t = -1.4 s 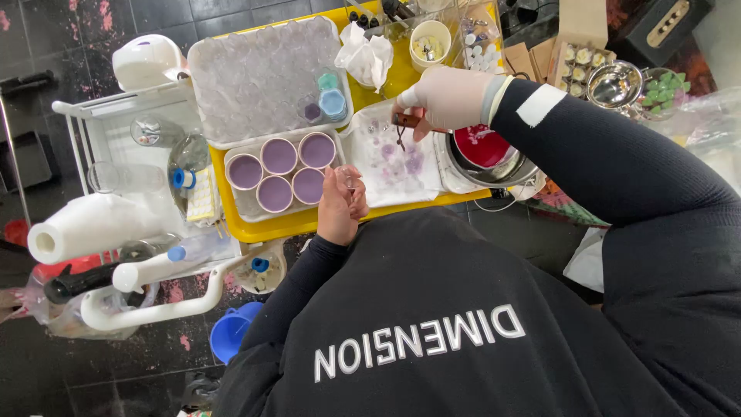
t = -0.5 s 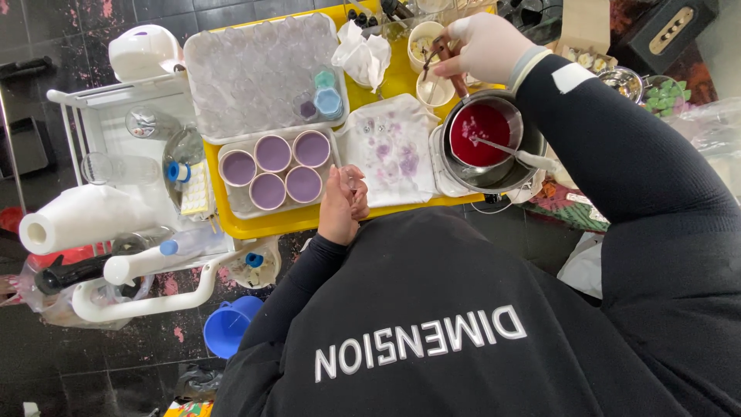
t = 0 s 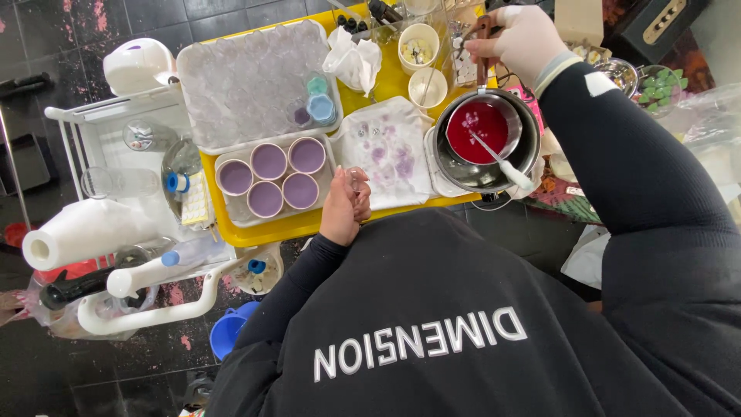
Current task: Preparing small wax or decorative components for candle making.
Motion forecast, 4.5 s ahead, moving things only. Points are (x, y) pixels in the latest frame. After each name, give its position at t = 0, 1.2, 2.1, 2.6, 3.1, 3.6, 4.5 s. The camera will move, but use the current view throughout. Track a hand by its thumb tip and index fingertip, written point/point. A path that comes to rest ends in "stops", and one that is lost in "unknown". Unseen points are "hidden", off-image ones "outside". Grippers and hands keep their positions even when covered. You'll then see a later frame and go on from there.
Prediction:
small clear plastic candle cup: (354, 185) (364, 180) (342, 202) (344, 198) (347, 202) (361, 200) (399, 197)
left hand: (338, 167)/(363, 180) (347, 160)/(372, 174) (326, 183)/(356, 183) (324, 183)/(352, 183) (338, 183)/(355, 192) (387, 157)/(392, 166) (426, 195)/(431, 193)
right hand: (470, 46)/(474, 36) (524, 50)/(561, 10) (438, 42)/(438, 42) (437, 36)/(439, 34) (444, 39)/(444, 37) (433, 59)/(438, 66) (445, 182)/(450, 187)

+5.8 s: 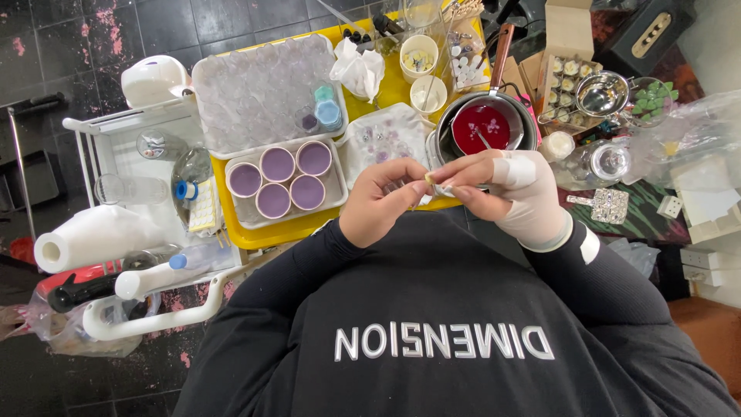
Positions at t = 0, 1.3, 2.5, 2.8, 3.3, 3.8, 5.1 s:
small clear plastic candle cup: (395, 188) (392, 165) (414, 211) (412, 211) (411, 212) (413, 208) (407, 198)
small wick sticker with yellow backing: (430, 178) (408, 176) hidden hidden hidden hidden hidden
left hand: (421, 187)/(428, 191) (374, 136)/(402, 155) (393, 160)/(434, 193) (391, 158)/(431, 194) (393, 157)/(431, 193) (394, 157)/(438, 189) (385, 155)/(426, 187)
right hand: (457, 192)/(457, 189) (436, 192)/(434, 188) (448, 198)/(435, 197) (444, 202)/(426, 191) (447, 199)/(425, 196) (440, 201)/(419, 196) (420, 198)/(418, 190)

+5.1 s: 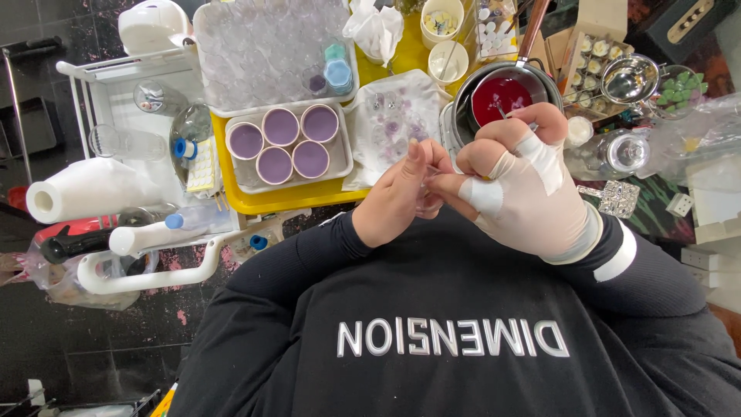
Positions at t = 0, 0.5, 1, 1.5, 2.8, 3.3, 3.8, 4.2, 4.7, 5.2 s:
small clear plastic candle cup: (426, 189) (427, 190) (426, 190) (427, 187) (418, 155) (403, 153) (353, 163) (316, 172) (302, 178) (310, 176)
left hand: (408, 141)/(446, 178) (414, 143)/(448, 180) (412, 144)/(446, 179) (414, 151)/(449, 177) (388, 119)/(431, 147) (375, 128)/(411, 147) (338, 138)/(358, 156) (304, 151)/(319, 167) (291, 154)/(305, 170) (301, 152)/(314, 169)
right hand: (441, 190)/(442, 182) (445, 195)/(444, 184) (441, 194)/(445, 184) (445, 198)/(442, 186) (467, 190)/(481, 171) (420, 174)/(426, 165) (416, 139)/(420, 133) (400, 90)/(407, 80) (420, 78)/(429, 58) (432, 72)/(435, 64)

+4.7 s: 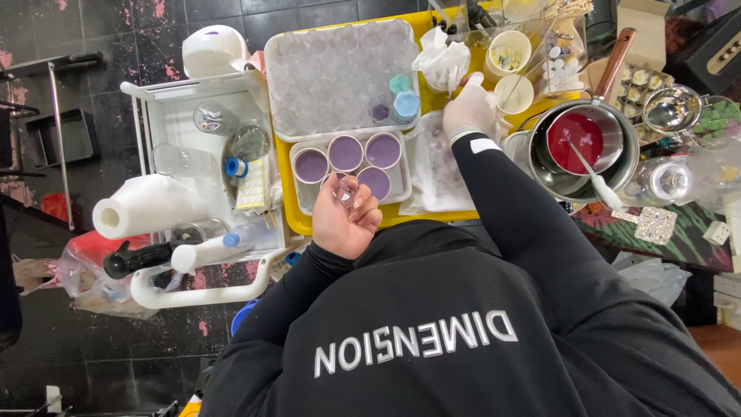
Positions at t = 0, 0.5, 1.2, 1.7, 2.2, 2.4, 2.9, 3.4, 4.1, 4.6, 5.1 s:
small clear plastic candle cup: (345, 195) (353, 193) (352, 195) (356, 191) (408, 196) (438, 206) (473, 225) hidden hidden hidden (474, 222)
short candle wick with metal tab: hidden hidden hidden hidden hidden (472, 158) (499, 202) (528, 212) (524, 219) (519, 223) (525, 214)
left hand: (335, 172)/(349, 188) (345, 171)/(359, 187) (345, 172)/(356, 189) (347, 168)/(360, 187) (410, 161)/(426, 186) (454, 175)/(464, 194) (488, 204)/(491, 222) (506, 217)/(509, 243) (502, 215)/(505, 240) (502, 219)/(504, 242) (490, 197)/(489, 234)
right hand: (457, 103)/(466, 84) (467, 97)/(471, 89) (467, 97)/(475, 88) (472, 96)/(474, 87) (465, 128)/(489, 123) (475, 167)/(505, 159) (512, 200)/(530, 184) (529, 222)/(557, 207) (528, 231)/(548, 208) (524, 236)/(541, 223) (544, 224)/(534, 212)

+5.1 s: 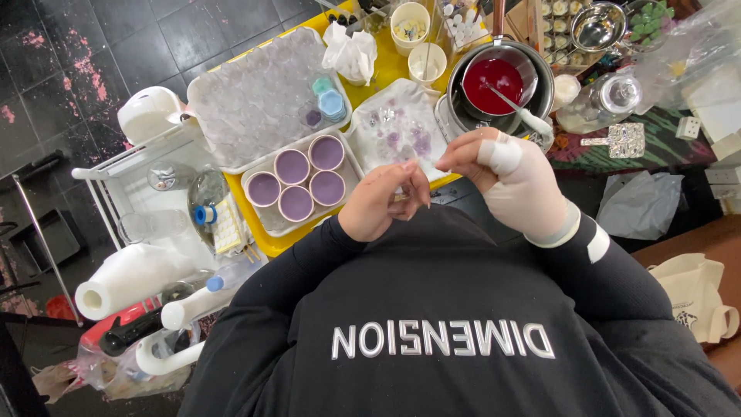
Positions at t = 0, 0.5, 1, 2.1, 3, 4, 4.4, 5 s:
small clear plastic candle cup: (402, 190) (399, 187) hidden (417, 188) (417, 188) (408, 173) stops
short candle wick with metal tab: (440, 167) (447, 166) (444, 182) (422, 187) (417, 184) (410, 174) hidden hidden
left hand: (408, 161)/(421, 197) (401, 149)/(416, 185) (430, 172)/(447, 187) (398, 140)/(436, 174) (396, 136)/(434, 175) (380, 162)/(425, 150) stops
right hand: (463, 171)/(445, 162) (458, 156)/(455, 154) (436, 187)/(450, 182) (429, 194)/(426, 182) (430, 193)/(421, 180) (425, 183)/(418, 168) (423, 180)/(413, 168) (415, 176)/(414, 165)

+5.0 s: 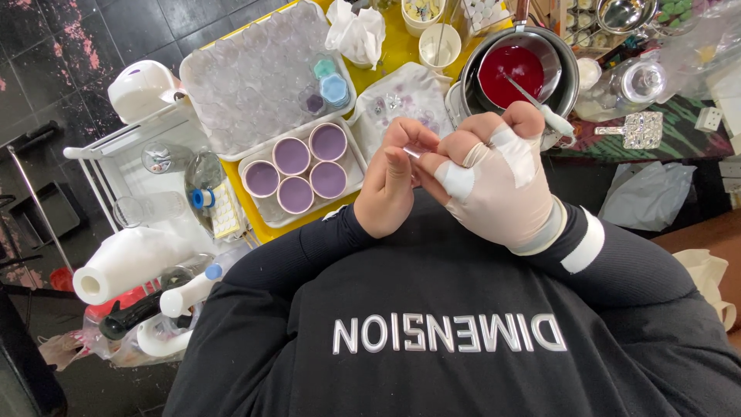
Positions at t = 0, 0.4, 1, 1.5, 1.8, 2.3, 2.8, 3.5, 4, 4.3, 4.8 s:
small clear plastic candle cup: (415, 164) (412, 164) (409, 164) (405, 161) (402, 161) (399, 163) (400, 162) (367, 174) (330, 193) (323, 197) (323, 194)
left hand: (392, 154)/(431, 143) (386, 150)/(429, 143) (382, 140)/(426, 145) (377, 137)/(422, 148) (374, 135)/(418, 145) (356, 135)/(409, 142) (357, 138)/(413, 140) (324, 140)/(374, 133) (293, 165)/(331, 165) (291, 170)/(322, 170) (300, 171)/(323, 171)
right hand: (423, 170)/(423, 158) (419, 177)/(418, 159) (421, 171)/(417, 157) (414, 175)/(412, 160) (409, 173)/(407, 160) (420, 177)/(424, 162) (410, 179)/(417, 142) (422, 149)/(428, 92) (403, 106)/(399, 81) (415, 93)/(409, 71) (413, 92)/(411, 77)

